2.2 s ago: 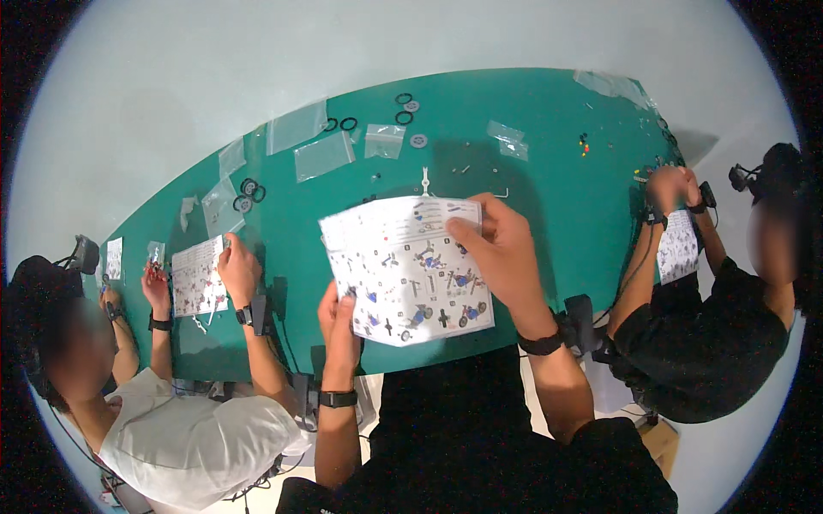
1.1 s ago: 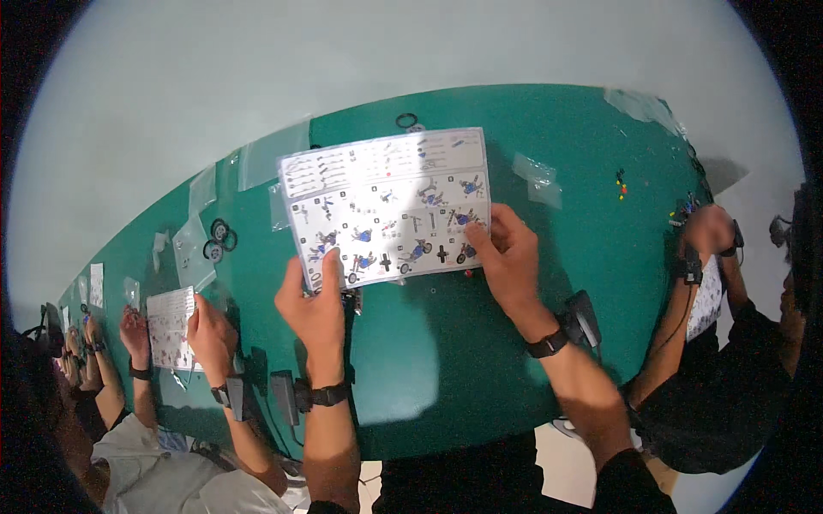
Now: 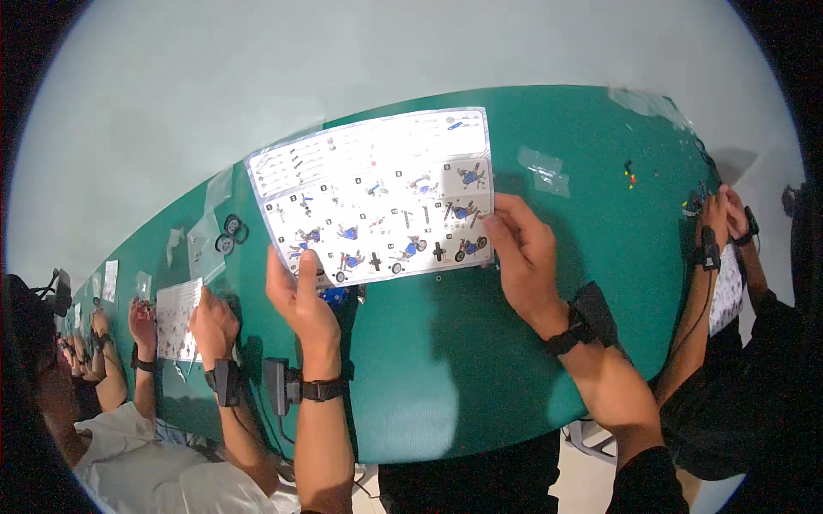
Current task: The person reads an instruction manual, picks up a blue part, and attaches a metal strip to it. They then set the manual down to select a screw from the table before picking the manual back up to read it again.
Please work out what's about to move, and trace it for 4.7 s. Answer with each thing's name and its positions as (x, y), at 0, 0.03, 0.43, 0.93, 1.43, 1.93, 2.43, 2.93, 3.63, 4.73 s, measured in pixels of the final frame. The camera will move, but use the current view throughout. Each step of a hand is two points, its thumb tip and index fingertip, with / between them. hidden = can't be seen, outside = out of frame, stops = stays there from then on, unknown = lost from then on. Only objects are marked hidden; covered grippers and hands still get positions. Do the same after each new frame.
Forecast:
white instruction sheet: (378, 195) (377, 196) (374, 195) (373, 193) (372, 192) (374, 190) (378, 189) (378, 187) (382, 181) (383, 176)
left hand: (305, 246)/(304, 236) (306, 247)/(304, 237) (305, 246)/(304, 236) (304, 244)/(303, 231) (302, 245)/(301, 231) (302, 246)/(296, 227) (304, 246)/(299, 229) (303, 246)/(299, 226) (308, 244)/(297, 219) (300, 246)/(288, 219)
right hand: (491, 216)/(478, 204) (490, 216)/(478, 204) (488, 215)/(476, 205) (488, 213)/(480, 214) (488, 208)/(482, 213) (490, 208)/(484, 212) (495, 206)/(488, 213) (497, 206)/(489, 212) (503, 203)/(497, 210) (507, 201)/(497, 212)

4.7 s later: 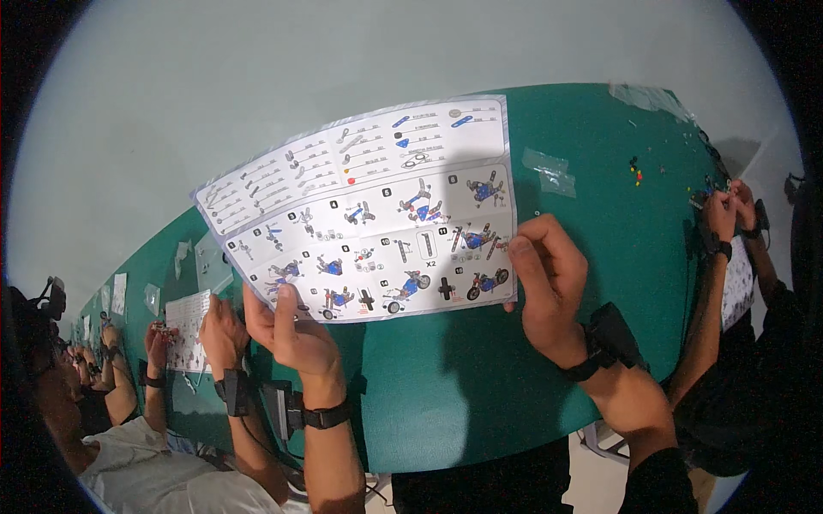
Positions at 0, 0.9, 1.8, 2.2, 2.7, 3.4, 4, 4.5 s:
white instruction sheet: (370, 211) (366, 211) (487, 208) (460, 285) (440, 309) stops
blue and metal toy motorcycle body: (335, 317) (335, 317) (335, 317) (335, 317) (335, 317) (335, 317) (318, 289) (320, 281)
perforated metal strip piece: (356, 332) (356, 332) (356, 332) (337, 270) (333, 278) (398, 301) (466, 211) (492, 188)
left hand: (284, 287)/(270, 255) (281, 285)/(269, 254) (355, 317)/(356, 293) (337, 296)/(332, 286) (327, 285)/(325, 289) (391, 297)/(398, 293) (323, 309)/(305, 282) (340, 297)/(315, 271)
right hand: (518, 239)/(506, 249) (514, 238)/(503, 247) (535, 189)/(525, 169) (510, 236)/(511, 210) (461, 268)/(459, 223) (428, 299)/(426, 291) (485, 212)/(476, 212) (503, 201)/(492, 209)

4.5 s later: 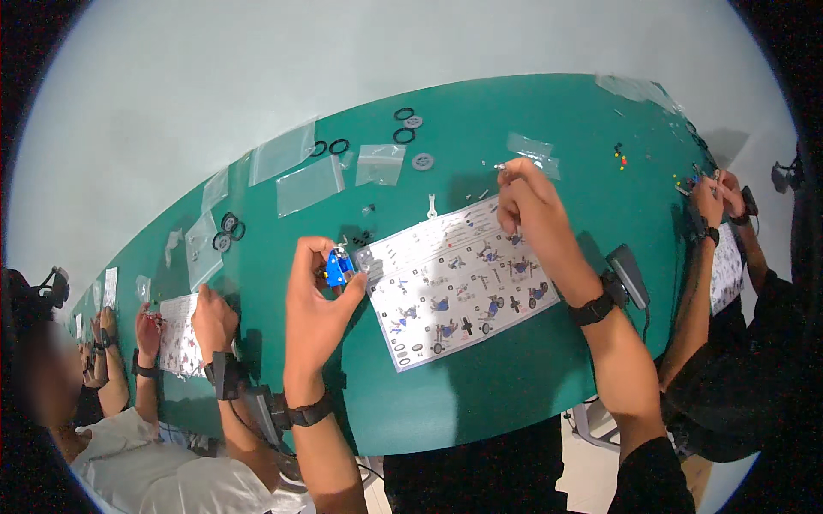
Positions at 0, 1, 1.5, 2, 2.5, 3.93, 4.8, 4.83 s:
white instruction sheet: (457, 280) (398, 255) (401, 254) (405, 260) (409, 263) stops
blue and metal toy motorcycle body: (338, 266) (258, 273) (244, 282) (253, 277) (256, 276) (259, 275) stops
perforated metal strip piece: (500, 167) (484, 188) (492, 185) (492, 173) (494, 170) (499, 170) stops
left hand: (359, 278)/(335, 253) (281, 249)/(273, 247) (264, 262)/(259, 253) (275, 257)/(268, 255) (277, 258)/(271, 251) (281, 256)/(276, 251) stops
right hand: (510, 182)/(501, 190) (490, 197)/(484, 191) (500, 193)/(488, 187) (500, 184)/(487, 178) (501, 183)/(491, 178) (510, 181)/(496, 175) stops

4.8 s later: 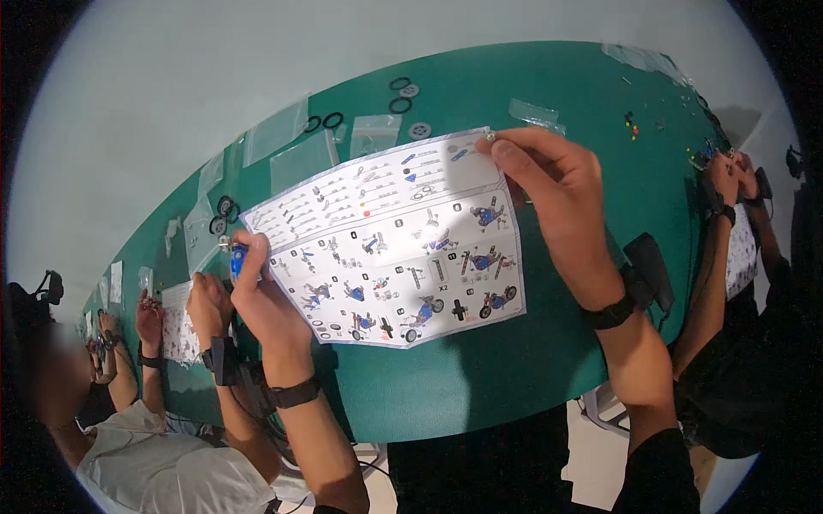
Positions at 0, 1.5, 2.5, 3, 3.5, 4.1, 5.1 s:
white instruction sheet: (393, 242) (422, 246) (425, 252) (413, 283) stops
blue and metal toy motorcycle body: (237, 258) (246, 253) (328, 238) (414, 243) (415, 250) (406, 250) (402, 249)
perforated metal strip piece: (490, 136) (479, 147) (462, 163) (430, 206) (428, 218) (419, 223) (423, 223)
left hand: (259, 239)/(256, 233) (272, 231)/(253, 221) (322, 237)/(330, 223) (410, 251)/(410, 227) (420, 259)/(414, 236) (415, 258)/(407, 234) (414, 259)/(414, 217)
right hand: (500, 149)/(485, 142) (490, 154)/(477, 154) (478, 172)/(468, 161) (446, 224)/(440, 211) (444, 219)/(435, 217) (434, 231)/(436, 235) (433, 229)/(428, 227)

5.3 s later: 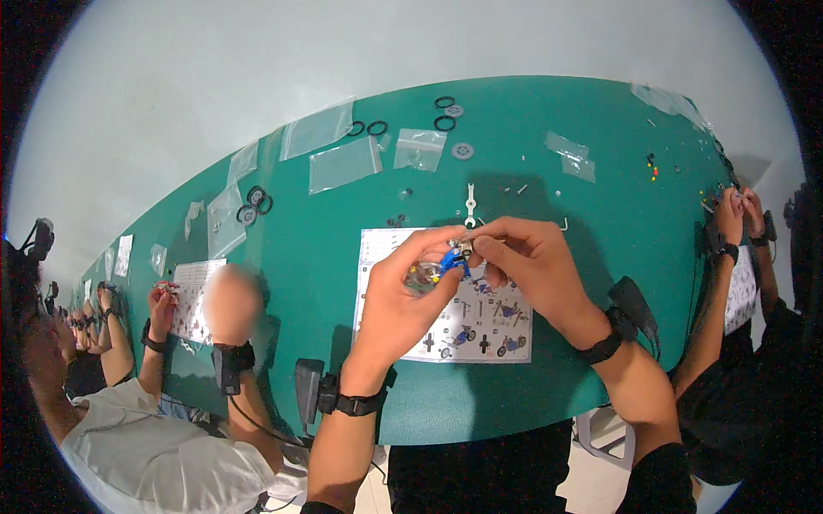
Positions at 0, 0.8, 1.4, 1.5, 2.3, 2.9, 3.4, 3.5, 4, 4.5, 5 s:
left hand: (459, 274)/(461, 233) (458, 269)/(455, 235) (448, 252)/(451, 242) (448, 252)/(451, 242) (450, 261)/(445, 233) (452, 265)/(444, 231) (449, 264)/(443, 230) (449, 263)/(443, 230) (451, 269)/(444, 235) (445, 266)/(438, 233) (438, 267)/(431, 236)
right hand: (480, 245)/(468, 245) (468, 255)/(462, 242) (465, 261)/(459, 248) (464, 261)/(459, 248) (474, 244)/(463, 243) (475, 244)/(470, 243) (476, 246)/(470, 243) (477, 246)/(472, 244) (478, 249)/(475, 247) (520, 191)/(508, 204) (544, 184)/(546, 180)

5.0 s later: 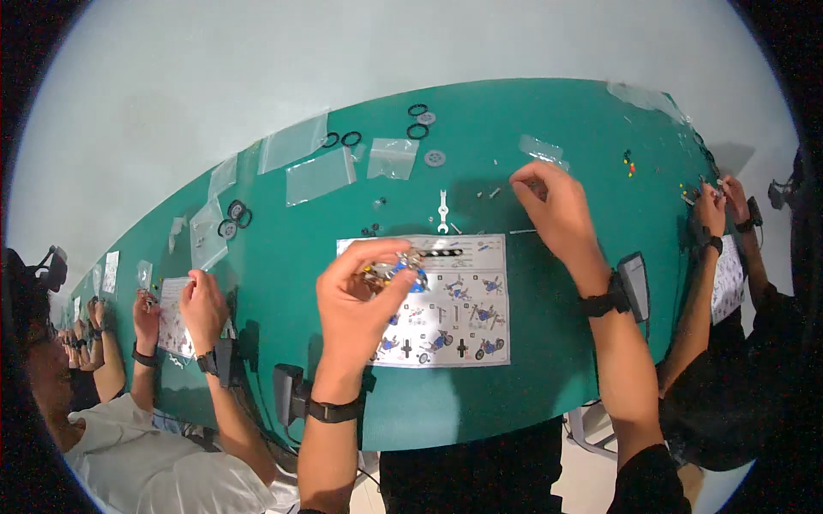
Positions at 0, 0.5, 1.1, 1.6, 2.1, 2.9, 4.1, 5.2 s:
blue and metal toy motorcycle body: (406, 275) (393, 269) (394, 270) (385, 267) (383, 273) (393, 274) (422, 297) (434, 299)
perforated metal strip piece: (441, 253) (424, 245) (423, 244) (409, 239) (406, 246) (414, 248) (431, 271) hidden
small silver screw: (480, 194) (480, 194) (479, 194) (504, 181) (545, 171) (542, 169) (452, 268) (445, 267)
left hand: (413, 275)/(404, 245) (394, 269)/(382, 239) (394, 267)/(382, 237) (377, 260)/(367, 232) (377, 264)/(367, 237) (387, 266)/(376, 239) (405, 285)/(414, 254) (416, 283)/(432, 257)
right hand: (519, 187)/(521, 182) (508, 208)/(503, 190) (488, 196)/(485, 187) (506, 185)/(510, 181) (553, 171)/(550, 174) (549, 178)/(548, 167) (456, 264)/(456, 250) (453, 281)/(447, 264)

